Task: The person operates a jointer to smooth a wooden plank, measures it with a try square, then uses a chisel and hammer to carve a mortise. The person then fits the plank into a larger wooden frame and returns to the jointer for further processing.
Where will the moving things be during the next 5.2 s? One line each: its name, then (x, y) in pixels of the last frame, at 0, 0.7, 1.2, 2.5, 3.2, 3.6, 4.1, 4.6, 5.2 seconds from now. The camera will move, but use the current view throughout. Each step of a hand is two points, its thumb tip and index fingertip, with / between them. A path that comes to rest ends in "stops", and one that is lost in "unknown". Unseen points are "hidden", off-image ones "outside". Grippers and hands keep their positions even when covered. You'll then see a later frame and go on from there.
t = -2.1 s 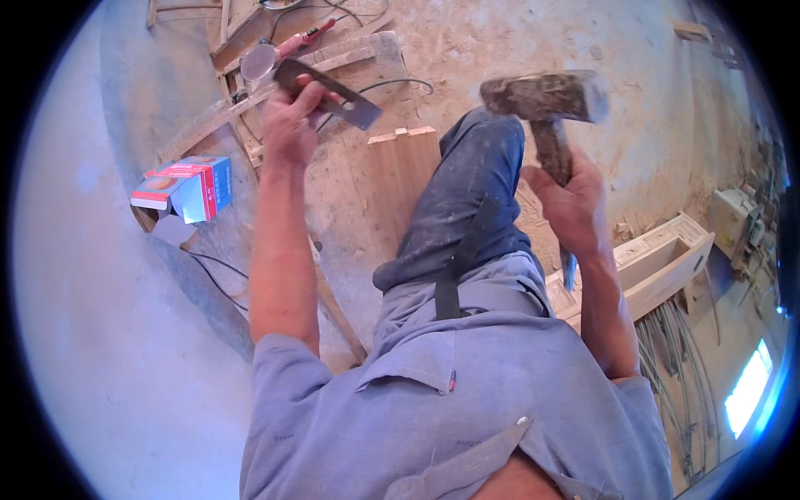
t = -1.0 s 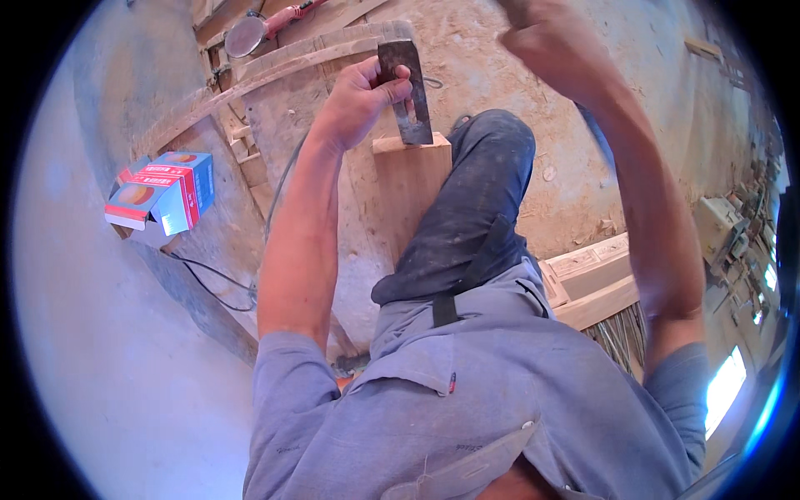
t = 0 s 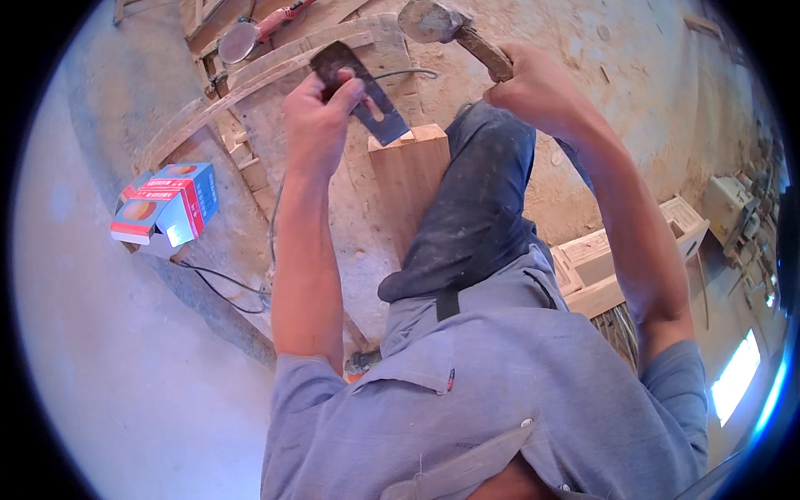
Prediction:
flat slotted steel chisel blade: (361, 94) (417, 81) (405, 87) (343, 192) (343, 192) (343, 192) (343, 192) (343, 192) hidden
wooden-handled sledge hammer: (482, 52) (603, 88) outside (623, 238) (625, 275) (651, 260) (746, 158) hidden hidden
thick wooden plank with tenon: (406, 194) (406, 194) (406, 194) (414, 225) (447, 295) (501, 281) (709, 120) hidden hidden
left hand: (358, 84)/(356, 78) (421, 70)/(418, 69) (410, 79)/(408, 77) (453, 294)/(405, 293) (478, 333)/(421, 315) (547, 340)/(492, 311) (725, 228)/(743, 213) unknown
right hand: (493, 92)/(506, 82) (522, 10)/(530, 11) (511, 28)/(502, 22) (612, 256)/(618, 255) (615, 283)/(622, 284) (641, 267)/(645, 270) (747, 166)/(739, 156) unknown

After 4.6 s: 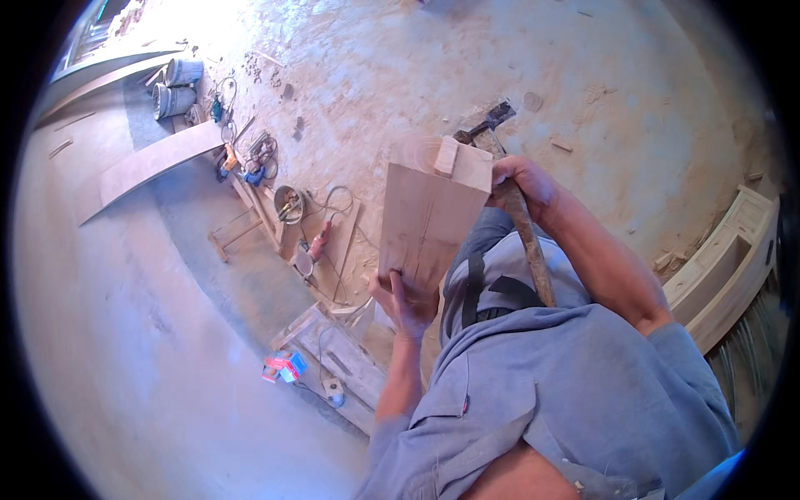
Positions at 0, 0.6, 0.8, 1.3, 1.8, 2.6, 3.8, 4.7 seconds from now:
wooden-handled sledge hammer: (506, 185) outside outside outside outside outside outside outside
thick wooden plank with tenon: (425, 231) outside outside outside outside outside outside outside
left hand: (433, 285)/(390, 270) (489, 32)/outside outside outside outside outside outside outside
right hand: (493, 179)/(479, 180) outside outside outside outside outside outside outside

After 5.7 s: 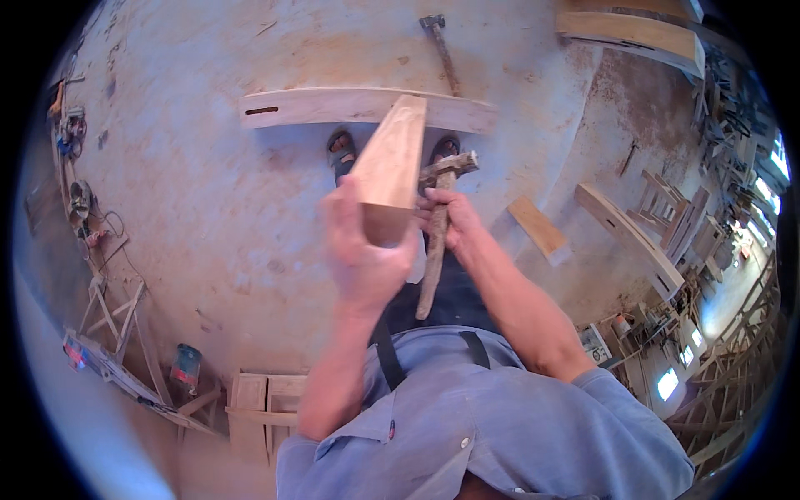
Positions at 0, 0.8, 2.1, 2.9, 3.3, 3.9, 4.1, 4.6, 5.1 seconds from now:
wooden-handled sledge hammer: (440, 212) (442, 263) (514, 182) (452, 107) (444, 119) (453, 135) (453, 179) (446, 143) (470, 130)
thick wooden plank with tenon: (390, 169) (218, 164) (411, 96) (394, 164) (373, 194) (344, 173) (337, 135) (391, 119) (373, 123)
curved wooden beam with mortise slots: (369, 106) (369, 106) (394, 91) (364, 109) (364, 109) (364, 109) (378, 102) (389, 95) (395, 94)
left hand: (407, 224)/(354, 172) (247, 174)/(191, 136) (363, 129)/(292, 87) (435, 227)/(421, 202) (417, 246)/(414, 229) (393, 200)/(353, 160) (334, 133)/(264, 116) (345, 156)/(272, 145) (316, 154)/(260, 142)
right hand: (429, 190)/(421, 191) (425, 254)/(423, 243) (504, 162)/(505, 166) (442, 114)/(449, 115) (433, 124)/(440, 127) (444, 147)/(446, 153) (441, 166)/(444, 170) (436, 134)/(440, 140) (463, 123)/(461, 129)

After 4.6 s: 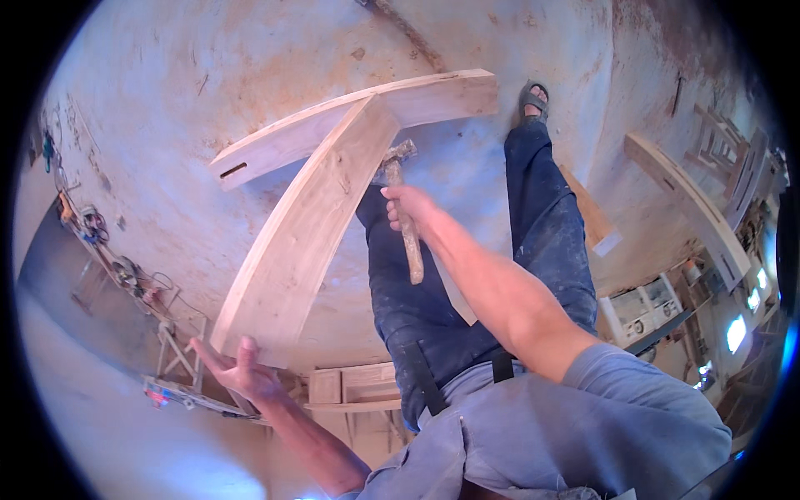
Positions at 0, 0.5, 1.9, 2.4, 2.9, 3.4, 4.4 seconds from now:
wooden-handled sledge hammer: (400, 197) (433, 164) hidden hidden hidden (396, 146) (605, 370)
thick wooden plank with tenon: (300, 225) (322, 193) (319, 286) (333, 270) (317, 280) (314, 281) (386, 357)
curved wooden beam with mortise slots: (350, 115) (363, 105) (340, 134) stops
left hand: (242, 339)/(195, 334) (232, 320)/(198, 302) (325, 378)/(278, 376) (326, 384)/(286, 379) (311, 380)/(266, 380) (354, 342)/(256, 386) (353, 406)/(370, 366)
right hand: (384, 191)/(391, 197) (417, 160)/(418, 168) (428, 174)/(431, 177) (428, 175)/(431, 179) (424, 173)/(427, 177) (395, 172)/(400, 174) (590, 387)/(589, 371)

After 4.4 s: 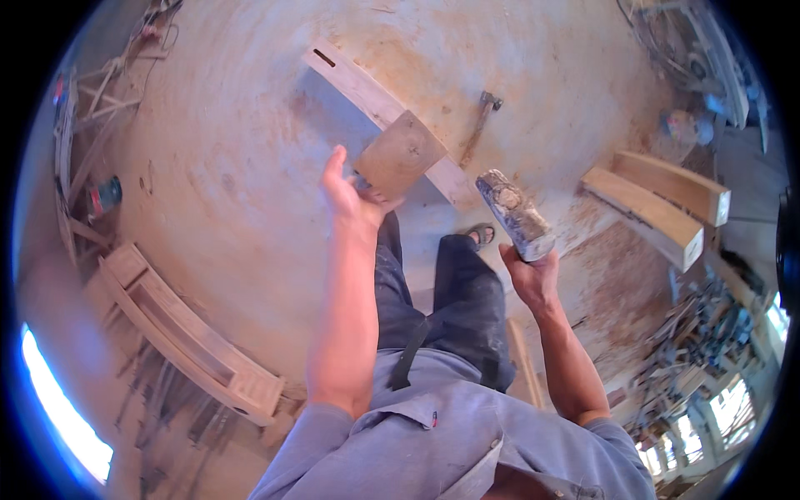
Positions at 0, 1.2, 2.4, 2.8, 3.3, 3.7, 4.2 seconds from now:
wooden-handled sledge hammer: (522, 227) (425, 162) (469, 209) (475, 206) (425, 159) (428, 224) (428, 210)
thick wooden plank with tenon: (400, 154) (421, 176) (427, 158) (421, 163) (371, 198) (385, 189) (371, 204)
left hand: (349, 150)/(364, 158) (370, 191)/(392, 189) (412, 161)/(395, 160) (412, 179)/(387, 169) (381, 212)/(352, 186) (379, 209)/(354, 185) (373, 217)/(350, 198)
right hand: (502, 251)/(509, 232) (409, 178)/(417, 170) (431, 137)/(450, 124) (442, 140)/(456, 127) (421, 159)/(429, 159) (416, 230)/(423, 223) (431, 233)/(433, 226)

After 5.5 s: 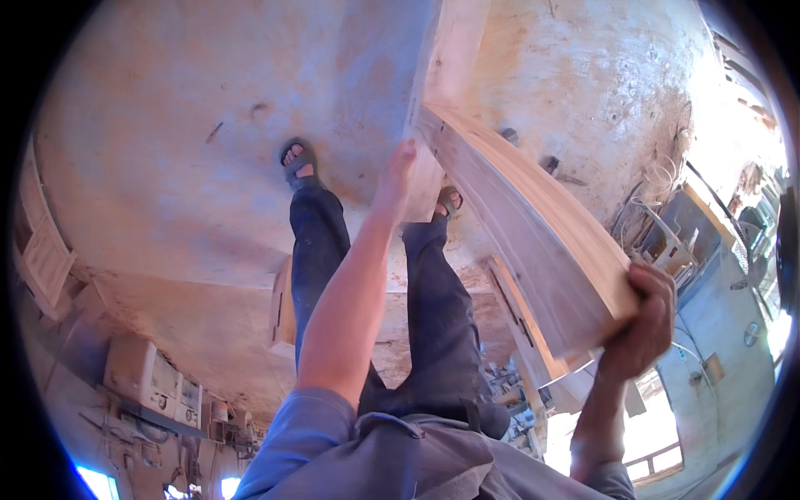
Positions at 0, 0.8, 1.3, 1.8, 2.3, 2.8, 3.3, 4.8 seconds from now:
thick wooden plank with tenon: (535, 231) (502, 182) (502, 183) (529, 199) (707, 268) (684, 290) (682, 301) (584, 339)
left hand: (416, 153)/(410, 140) (417, 106)/(416, 106) (418, 102)/(417, 94) (451, 118)/(453, 124) (697, 274)/(671, 251) (706, 291)/(696, 279) (701, 295)/(692, 292) (582, 323)/(572, 300)
right hand: (661, 299)/(633, 278) (625, 287)/(623, 249) (628, 284)/(627, 247) (656, 279)/(637, 251) (705, 315)/(720, 297) (719, 333)/(717, 328) (718, 336)/(718, 323) (625, 357)/(609, 341)

